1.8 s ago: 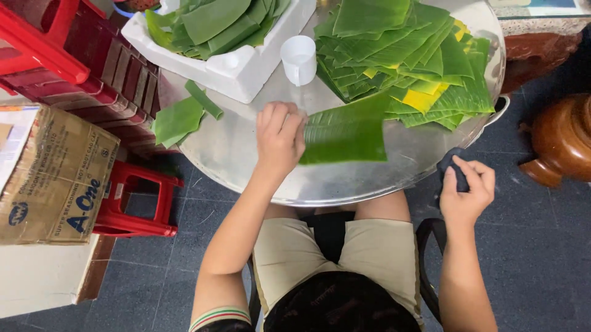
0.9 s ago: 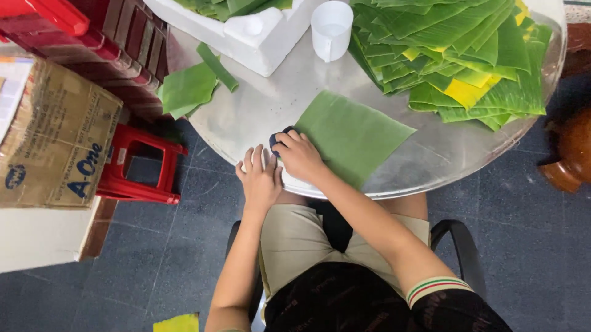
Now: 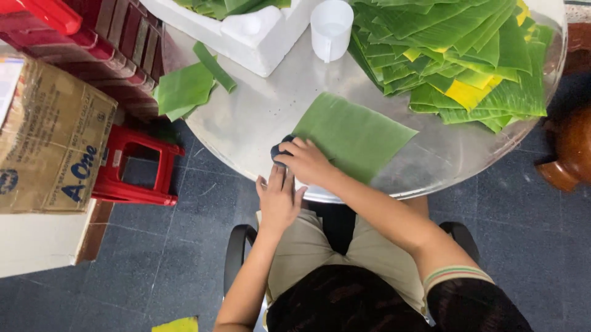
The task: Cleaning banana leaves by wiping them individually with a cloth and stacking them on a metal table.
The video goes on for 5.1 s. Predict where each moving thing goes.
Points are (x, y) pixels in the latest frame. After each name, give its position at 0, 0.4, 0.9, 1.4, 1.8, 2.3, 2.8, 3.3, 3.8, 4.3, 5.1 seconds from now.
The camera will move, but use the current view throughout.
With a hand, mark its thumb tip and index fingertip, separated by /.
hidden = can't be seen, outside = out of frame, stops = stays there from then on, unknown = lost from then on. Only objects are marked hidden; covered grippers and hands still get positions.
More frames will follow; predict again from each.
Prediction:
dark blue cloth: (281, 149) (311, 98) (287, 146) (338, 97) (373, 107) (395, 116) (442, 126) (448, 136) (449, 133) (451, 137) (341, 156)
green banana leaf piece: (351, 138) (344, 145) (347, 143) (333, 147) (332, 144) (338, 140) (341, 130) outside outside stops
green banana leaf piece: outside outside outside outside outside outside outside outside outside outside (381, 144)
left hand: (305, 188)/(292, 169) (302, 184)/(292, 169) (295, 183)/(292, 173) (293, 183)/(292, 172) (292, 181)/(292, 172) (324, 183)/(319, 170) (348, 168)/(350, 162) outside outside (399, 18)/(403, 17) (349, 189)/(324, 147)
right hand: (288, 162)/(278, 159) (307, 112)/(307, 116) (289, 158)/(284, 157) (336, 103)/(337, 105) (372, 119)/(367, 111) (393, 128)/(389, 119) (435, 127)/(435, 118) (441, 141)/(438, 134) (442, 140)/(439, 131) (442, 144)/(441, 133) (342, 159)/(335, 152)

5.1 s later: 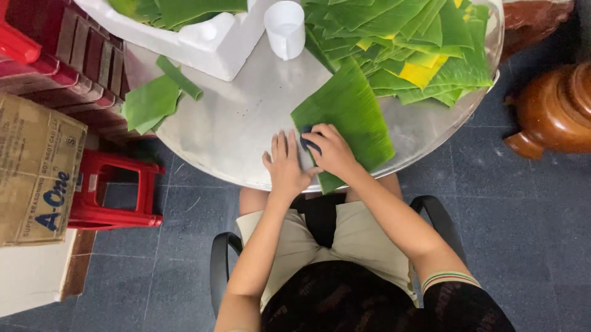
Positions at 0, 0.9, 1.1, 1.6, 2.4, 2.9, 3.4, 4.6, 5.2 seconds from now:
dark blue cloth: (309, 141) (345, 98) (360, 69) (345, 54) (313, 146) (332, 131) (358, 125) (271, 132) (225, 94)
green banana leaf piece: (345, 124) (339, 128) (340, 128) (342, 130) (341, 115) (337, 113) (337, 119) (303, 106) (301, 111)
left hand: (321, 171)/(291, 133) (324, 170)/(308, 133) (322, 169)/(307, 134) (325, 167)/(308, 131) (299, 160)/(289, 116) (300, 137)/(301, 132) (295, 117)/(286, 101) (310, 178)/(302, 163) (279, 162)/(278, 156)
right hand: (311, 144)/(303, 138) (342, 106)/(338, 100) (358, 81)/(355, 74) (342, 63)/(339, 59) (308, 159)/(303, 154) (336, 132)/(333, 128) (354, 139)/(345, 134) (271, 141)/(269, 141) (223, 101)/(219, 97)

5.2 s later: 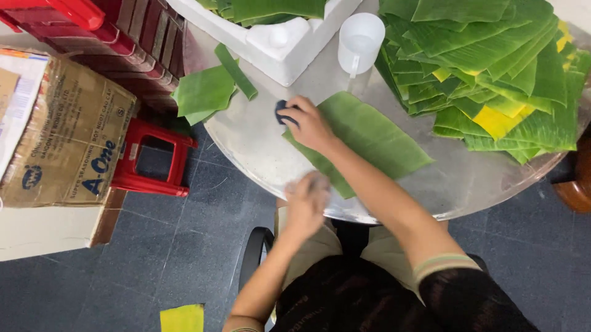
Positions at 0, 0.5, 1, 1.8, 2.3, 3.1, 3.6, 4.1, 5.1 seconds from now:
dark blue cloth: (284, 113) (318, 153) (300, 128) (353, 100) (324, 142) (349, 166) (324, 164) (334, 122) (494, 228)
green banana leaf piece: (358, 143) (358, 151) (363, 154) (354, 159) (360, 158) (360, 156) (360, 158) (359, 157) (360, 153)
left hand: (327, 195)/(327, 187) (295, 156)/(299, 151) (310, 163)/(296, 142) (317, 164)/(296, 141) (314, 167)/(295, 142) (315, 170)/(298, 140) (312, 171)/(298, 141) (313, 171)/(298, 141) (288, 139)/(292, 138)
right hand: (281, 119)/(279, 114) (316, 165)/(313, 162) (301, 138)/(297, 133) (345, 107)/(351, 106) (316, 151)/(319, 153) (339, 179)/(340, 172) (327, 178)/(319, 167) (335, 134)/(335, 123) (493, 225)/(496, 213)

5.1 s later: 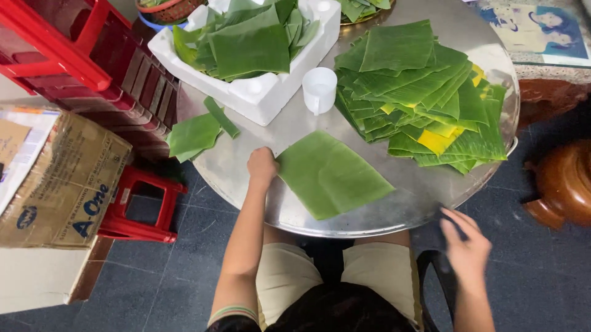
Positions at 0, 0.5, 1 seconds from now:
dark blue cloth: (446, 224) (461, 215) (501, 250)
green banana leaf piece: (331, 174) (301, 87) (257, 32)
left hand: (266, 167)/(270, 165) (231, 45)/(242, 45) (220, 35)/(188, 25)
right hand: (445, 222)/(445, 211) (472, 209)/(475, 198) (521, 245)/(528, 235)

